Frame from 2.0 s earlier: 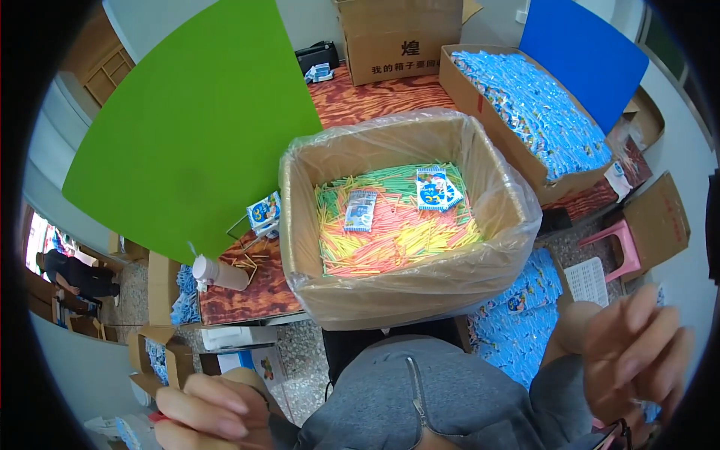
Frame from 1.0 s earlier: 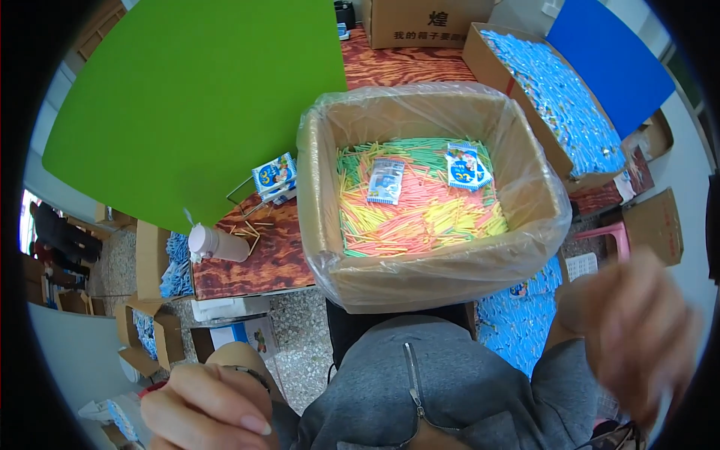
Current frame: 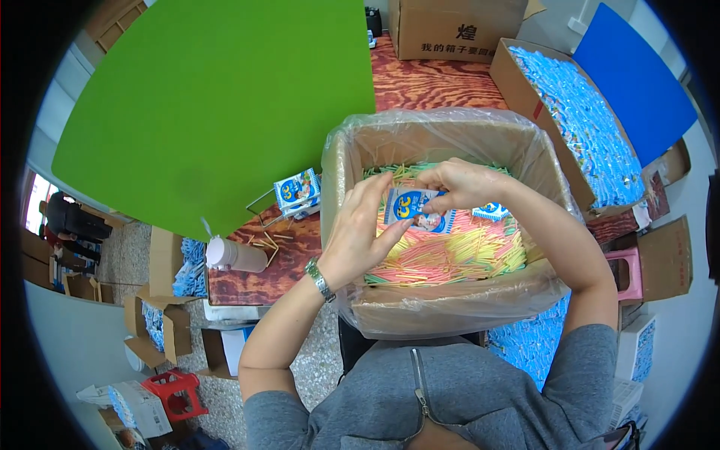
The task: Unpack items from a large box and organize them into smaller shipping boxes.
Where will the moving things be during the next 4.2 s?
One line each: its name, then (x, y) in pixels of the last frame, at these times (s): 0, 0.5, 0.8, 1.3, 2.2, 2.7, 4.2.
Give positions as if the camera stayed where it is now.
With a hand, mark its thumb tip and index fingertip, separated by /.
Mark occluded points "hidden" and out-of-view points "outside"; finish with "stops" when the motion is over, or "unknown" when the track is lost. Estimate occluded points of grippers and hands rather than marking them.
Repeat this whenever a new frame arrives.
blue and white candy packet: (419, 209) (429, 204) (427, 202) (421, 187) (442, 173) (426, 166) (442, 183)
bunch of colorful candy sticks: hidden hidden hidden hidden hidden (422, 242) (467, 173)
left hand: (403, 219)/(391, 180) (412, 214)/(405, 203) (425, 200)/(421, 198) (428, 194)/(416, 195) (444, 186)/(429, 180) (435, 176)/(423, 174) (443, 196)/(431, 183)
right hand: (430, 209)/(419, 196) (443, 190)/(439, 185) (429, 181)/(432, 173) (427, 172)/(425, 160) (419, 268)/(416, 258) (437, 252)/(444, 247) (470, 188)/(487, 181)

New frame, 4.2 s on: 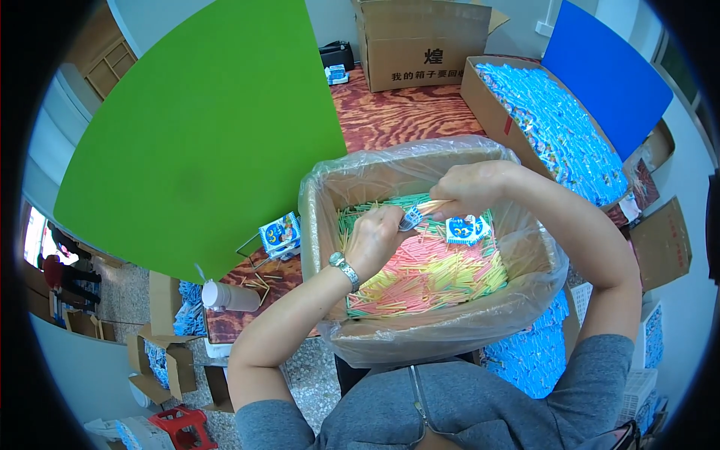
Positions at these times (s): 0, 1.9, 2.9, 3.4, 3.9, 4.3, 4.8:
blue and white candy packet: (409, 218) (419, 203) (422, 210) (417, 215) stops
blue and white candy packet: (462, 229) (462, 229) (452, 208) (412, 188) (403, 183) (407, 188) (409, 193)
bunch of colorful candy sticks: hidden hidden hidden hidden hidden (409, 266) (436, 184)
left hand: (412, 231)/(399, 220) (418, 200)/(408, 191) (427, 210)/(415, 190) (407, 204)/(392, 206) (401, 198)/(383, 201) (404, 199)/(389, 200) (403, 204)/(391, 197)
right hand: (434, 221)/(453, 211) (420, 194)/(412, 177) (456, 193)/(455, 190) (418, 178)/(410, 169) (413, 294)/(411, 286) (422, 268)/(427, 264) (443, 193)/(458, 198)

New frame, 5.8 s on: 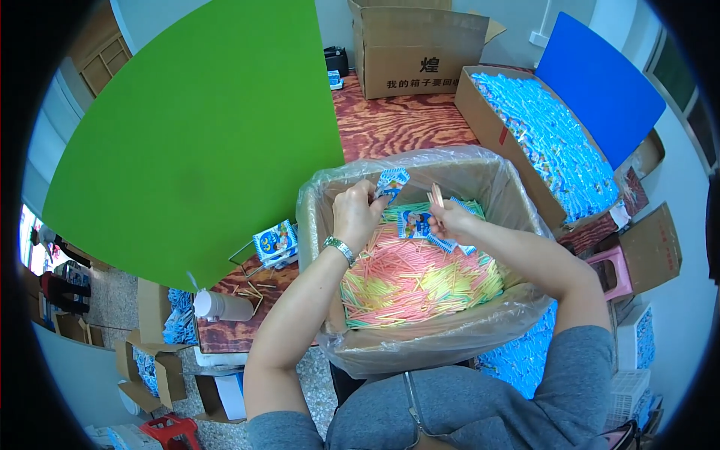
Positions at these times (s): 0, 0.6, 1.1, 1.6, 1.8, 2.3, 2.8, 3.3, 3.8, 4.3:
blue and white candy packet: (390, 184) (404, 198) (400, 206) (401, 204) (401, 204) (402, 199) (403, 198) (408, 195) (400, 220) (398, 204)
bunch of colorful candy sticks: (436, 200) (428, 186) (414, 193) (419, 189) (420, 188) (424, 188) (426, 186) hidden hidden hidden
left hand: (387, 198)/(373, 197) (395, 210)/(383, 203) (394, 212)/(385, 207) (399, 214)/(389, 208) (399, 214)/(390, 208) (398, 213)/(391, 203) (396, 213)/(394, 204) (398, 214)/(402, 198) (390, 216)/(386, 202) (388, 215)/(385, 203)
right hand: (429, 205)/(428, 214) (424, 194)/(436, 187) (437, 197)/(435, 190) (420, 197)/(423, 179) (424, 195)/(417, 175) (427, 197)/(410, 182) (432, 194)/(416, 186) (417, 203)/(409, 176) (419, 230)/(410, 220) (411, 213)/(408, 206)

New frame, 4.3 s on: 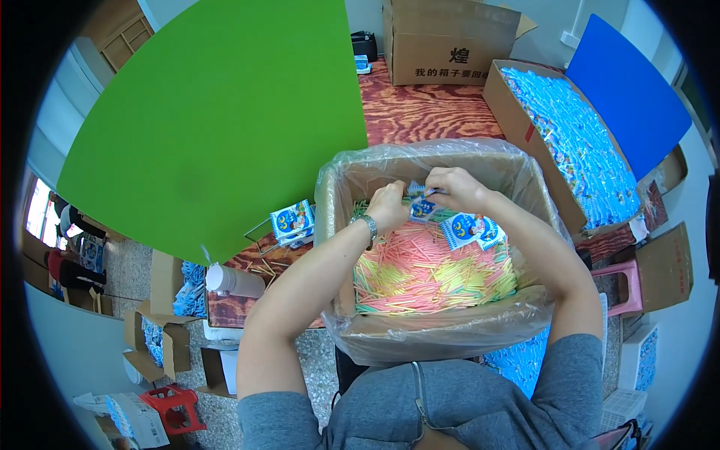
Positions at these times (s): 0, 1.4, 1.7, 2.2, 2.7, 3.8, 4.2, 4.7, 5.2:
blue and white candy packet: (419, 192) (443, 200) (439, 204) (439, 204) (439, 204) (439, 204) (439, 204) (439, 204) hidden
blue and white candy packet: (461, 229) (461, 229) (448, 215) (418, 203) (414, 193) (411, 189) (425, 187) (422, 187) (434, 201)
bunch of colorful candy sticks: hidden hidden hidden hidden hidden (466, 186) (452, 171) hidden hidden
left hand: (408, 203)/(406, 190) (433, 203)/(427, 191) (446, 224)/(436, 217) (420, 217)/(404, 212) (416, 203)/(401, 203) (412, 201)/(397, 202) (417, 202)/(403, 197) (420, 202)/(416, 192) (423, 213)/(421, 204)
right hand: (432, 203)/(429, 195) (482, 211)/(481, 206) (461, 205)/(460, 196) (432, 203)/(435, 196) (425, 296)/(424, 288) (458, 183)/(456, 192) (450, 179)/(460, 176) (439, 185)/(428, 143) (467, 230)/(480, 205)

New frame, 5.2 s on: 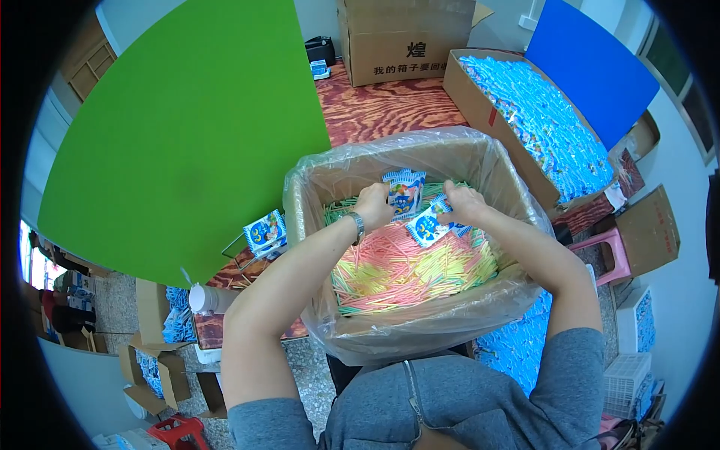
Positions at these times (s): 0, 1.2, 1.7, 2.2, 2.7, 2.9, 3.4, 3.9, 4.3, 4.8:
blue and white candy packet: (404, 193) (411, 209) stops
blue and white candy packet: (429, 223) (412, 197) (400, 178) (402, 178) (384, 167) (387, 166) (395, 173) (398, 178) stops
bunch of colorful candy sticks: hidden hidden hidden hidden (437, 204) (445, 177) (428, 158) (418, 157) (420, 164) (411, 172)
left hand: (395, 207)/(392, 198) (408, 201)/(403, 204) (393, 191)/(378, 195) (396, 192)/(381, 193) (383, 182)/(370, 187) (386, 182)/(375, 187) (390, 191)/(378, 187) (398, 198)/(383, 195) stops
right hand: (442, 219)/(452, 193) (412, 184)/(416, 179) (406, 290)/(406, 287) (411, 292)/(411, 286) (435, 214)/(440, 224) (440, 178)/(440, 190) (427, 166)/(425, 161) (423, 168)/(429, 159) (431, 173)/(438, 162) (424, 175)/(436, 167)

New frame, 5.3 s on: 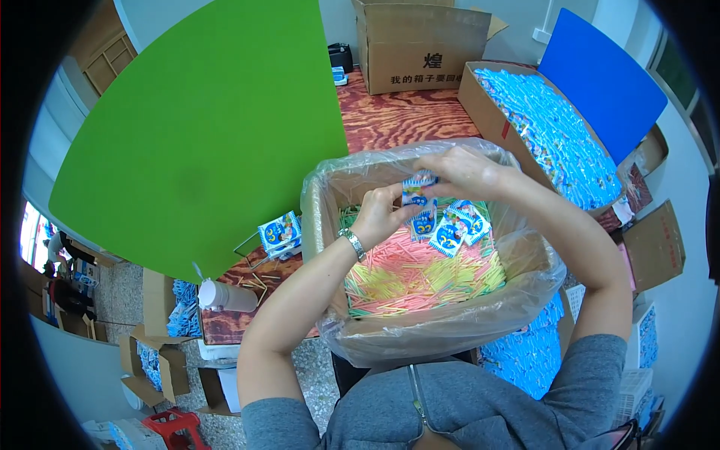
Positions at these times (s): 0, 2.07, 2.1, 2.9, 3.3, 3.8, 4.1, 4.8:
blue and white candy packet: (417, 191) (422, 219) stops
blue and white candy packet: (449, 234) (392, 191) (392, 190) (393, 193) (383, 195) stops
bunch of colorful candy sticks: hidden hidden hidden hidden (382, 266) (371, 266) (386, 273) (401, 277)
left hand: (421, 209)/(414, 197) (395, 209)/(384, 210) (396, 209)/(384, 210) (394, 210)/(383, 210) (390, 206)/(385, 204) (391, 201)/(391, 200) stops
right hand: (425, 194)/(421, 169) (371, 315)/(369, 308) (371, 314)/(369, 308) (382, 300)/(378, 294) (380, 276)/(390, 285) (356, 266)/(359, 281) (399, 278)/(395, 270) (405, 291)/(406, 284)

